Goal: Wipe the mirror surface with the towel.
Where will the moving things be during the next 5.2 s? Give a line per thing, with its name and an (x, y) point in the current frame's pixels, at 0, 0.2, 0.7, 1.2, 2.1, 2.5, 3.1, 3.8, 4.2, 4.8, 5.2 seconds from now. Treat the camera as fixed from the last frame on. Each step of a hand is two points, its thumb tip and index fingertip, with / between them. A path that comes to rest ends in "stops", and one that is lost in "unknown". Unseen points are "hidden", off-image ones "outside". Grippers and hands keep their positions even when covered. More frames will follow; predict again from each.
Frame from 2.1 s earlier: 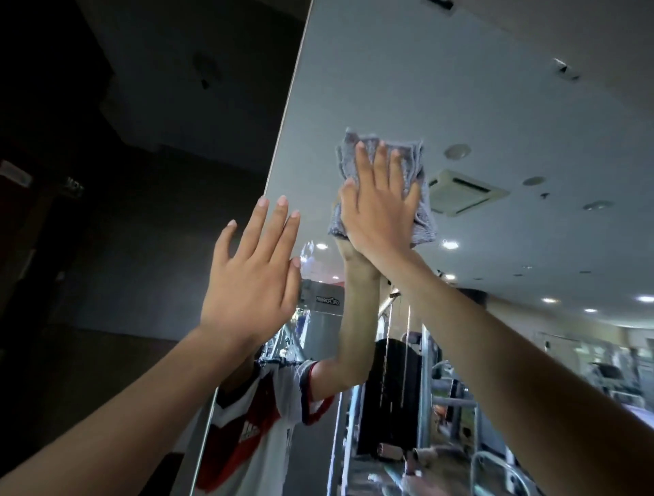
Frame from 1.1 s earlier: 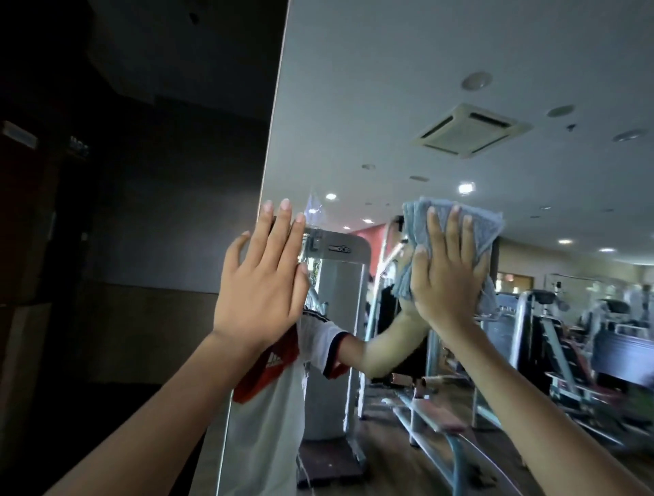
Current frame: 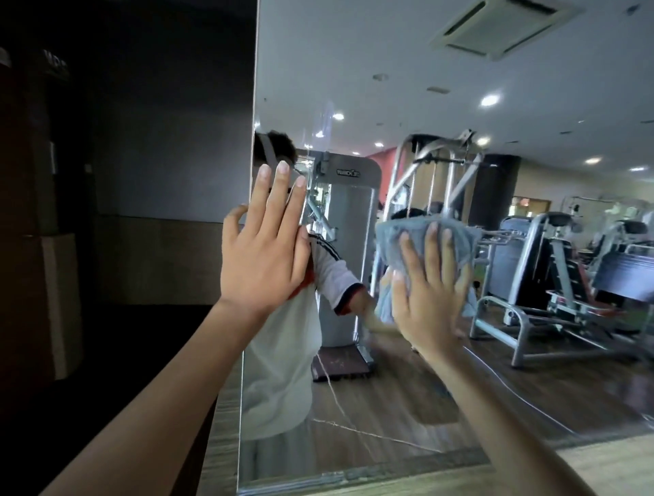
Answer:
gray-blue towel: (427, 264) (427, 212) (434, 264) (423, 336) (364, 385) (400, 368) (422, 370) (362, 331) (422, 256) (441, 133) (423, 127)
left hand: (297, 222)/(294, 175) (295, 225)/(291, 177) (288, 285)/(283, 244) (283, 300)/(276, 260) (281, 336)/(270, 296) (277, 347)/(268, 308) (277, 346)/(270, 308) (277, 343)/(272, 304) (284, 261)/(285, 214) (294, 120)/(286, 64) outside
right hand: (400, 266)/(414, 228) (395, 198)/(421, 166) (402, 256)/(421, 220) (396, 333)/(407, 298) (331, 387)/(346, 350) (372, 361)/(396, 329) (397, 357)/(425, 332) (327, 332)/(343, 295) (389, 242)/(418, 207) (405, 118)/(429, 74) (388, 147)/(376, 103)

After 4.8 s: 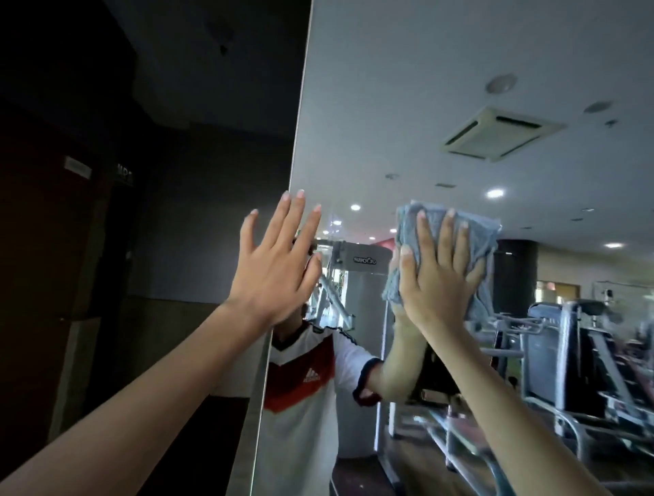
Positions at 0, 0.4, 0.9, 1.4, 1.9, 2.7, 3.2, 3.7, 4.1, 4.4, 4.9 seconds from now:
gray-blue towel: (445, 258) (427, 253) (399, 172) (379, 81) (407, 90) (358, 137) (375, 149) (399, 177) (348, 296) (356, 223) (360, 280)
left hand: (316, 250)/(311, 207) (321, 167)/(320, 127) (327, 134)/(319, 88) (306, 146)/(298, 129) (308, 191)/(307, 198) (301, 247)/(297, 250) (299, 288)/(289, 291) (286, 356)/(285, 368) (287, 362)/(279, 373) (291, 371)/(281, 376) (271, 433)/(271, 436)
right hand: (411, 246)/(429, 211) (398, 269)/(386, 232) (371, 185)/(359, 150) (343, 75)/(343, 33) (376, 92)/(368, 51) (325, 143)/(315, 99) (342, 163)/(328, 120) (366, 197)/(348, 157) (338, 333)/(299, 310) (324, 243)/(309, 199) (340, 310)/(309, 280)

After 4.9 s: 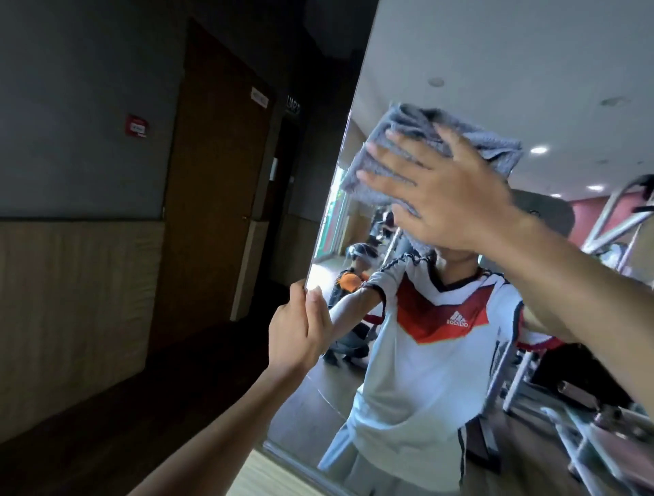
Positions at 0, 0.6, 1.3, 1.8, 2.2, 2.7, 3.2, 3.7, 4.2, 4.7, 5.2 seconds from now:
gray-blue towel: (429, 166) (409, 258) (345, 318) (367, 349) (380, 456) (334, 452) (321, 448) outside (368, 478) outside outside
left hand: (314, 291)/(317, 297) (298, 367)/(293, 379) (282, 441)/(273, 432) (283, 486)/(265, 422) (276, 477)/(265, 427) (272, 480)/(261, 436) (275, 476)/(260, 435) (287, 476)/(261, 444) (300, 464)/(252, 436) outside outside
right hand: (396, 195)/(372, 161) (373, 265)/(371, 220) (321, 337)/(305, 298) (332, 363)/(326, 324) outside/(339, 457) (307, 491)/(299, 457) (299, 478)/(286, 445) outside outside/(333, 482) outside outside

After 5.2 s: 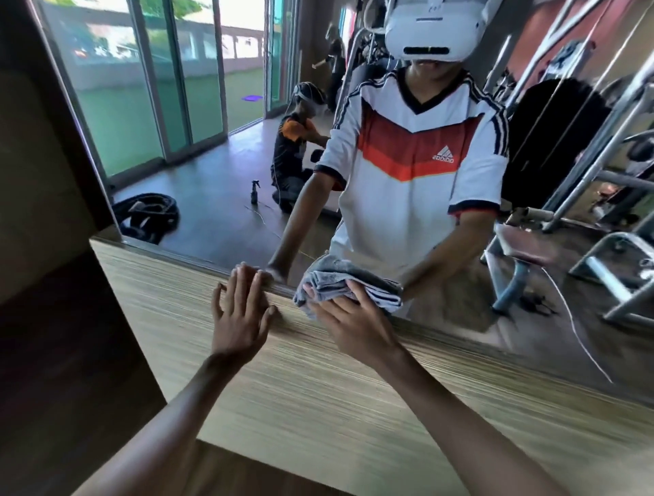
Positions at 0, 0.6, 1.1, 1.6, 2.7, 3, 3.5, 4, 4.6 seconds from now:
gray-blue towel: (347, 287) (329, 285) (548, 348) (426, 311) (592, 370) outside outside outside outside
left hand: (270, 305)/(254, 271) (275, 307)/(254, 273) (349, 317)/(310, 291) (390, 347)/(366, 311) (518, 383)/(511, 364) (531, 380)/(524, 364) (612, 322)/(646, 290) (603, 324)/(628, 293) (608, 326)/(638, 296)
right hand: (331, 311)/(313, 296) (310, 306)/(294, 292) (527, 367)/(506, 350) (409, 341)/(392, 319) (564, 383)/(547, 364) outside (648, 382)/outside (641, 373)/outside outside

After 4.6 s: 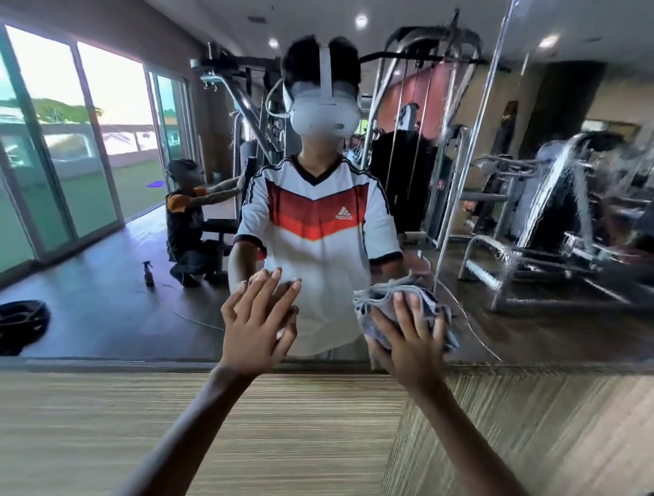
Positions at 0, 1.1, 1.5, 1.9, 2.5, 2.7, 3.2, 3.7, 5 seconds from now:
gray-blue towel: (405, 317) (444, 212) (400, 194) (429, 51) outside (453, 27) outside outside outside
left hand: (291, 308)/(293, 276) (303, 209)/(291, 166) (304, 195)/(284, 153) (331, 79)/(313, 32) outside outside outside outside outside
right hand: (367, 327)/(372, 295) (401, 207)/(424, 162) (361, 215)/(358, 168) (373, 57)/outside outside (403, 58)/outside outside outside outside

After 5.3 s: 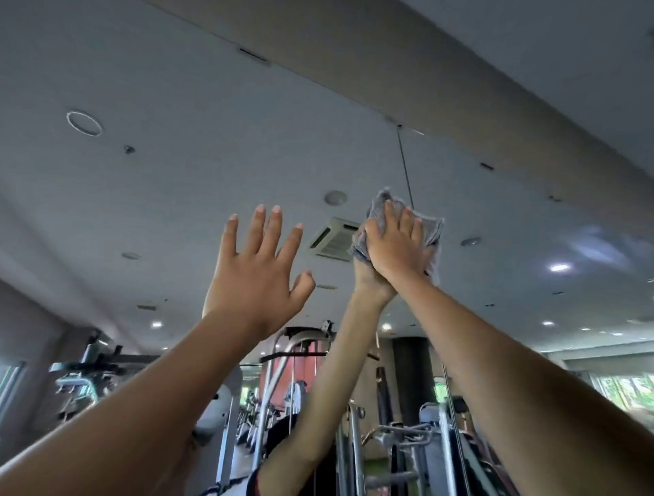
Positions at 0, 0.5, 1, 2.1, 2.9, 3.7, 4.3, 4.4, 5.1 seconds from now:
gray-blue towel: (399, 237) (395, 236) (366, 243) (156, 209) (247, 209) (177, 162) (60, 129) outside outside
left hand: (309, 266)/(297, 211) (310, 266)/(295, 213) (260, 269)/(266, 241) (1, 213)/(46, 169) (7, 214)/(46, 174) outside outside outside outside
right hand: (372, 221)/(391, 201) (370, 230)/(379, 202) (355, 251)/(350, 212) (131, 220)/(137, 176) (210, 208)/(239, 170) (128, 137)/(150, 108) outside/(47, 73) outside outside

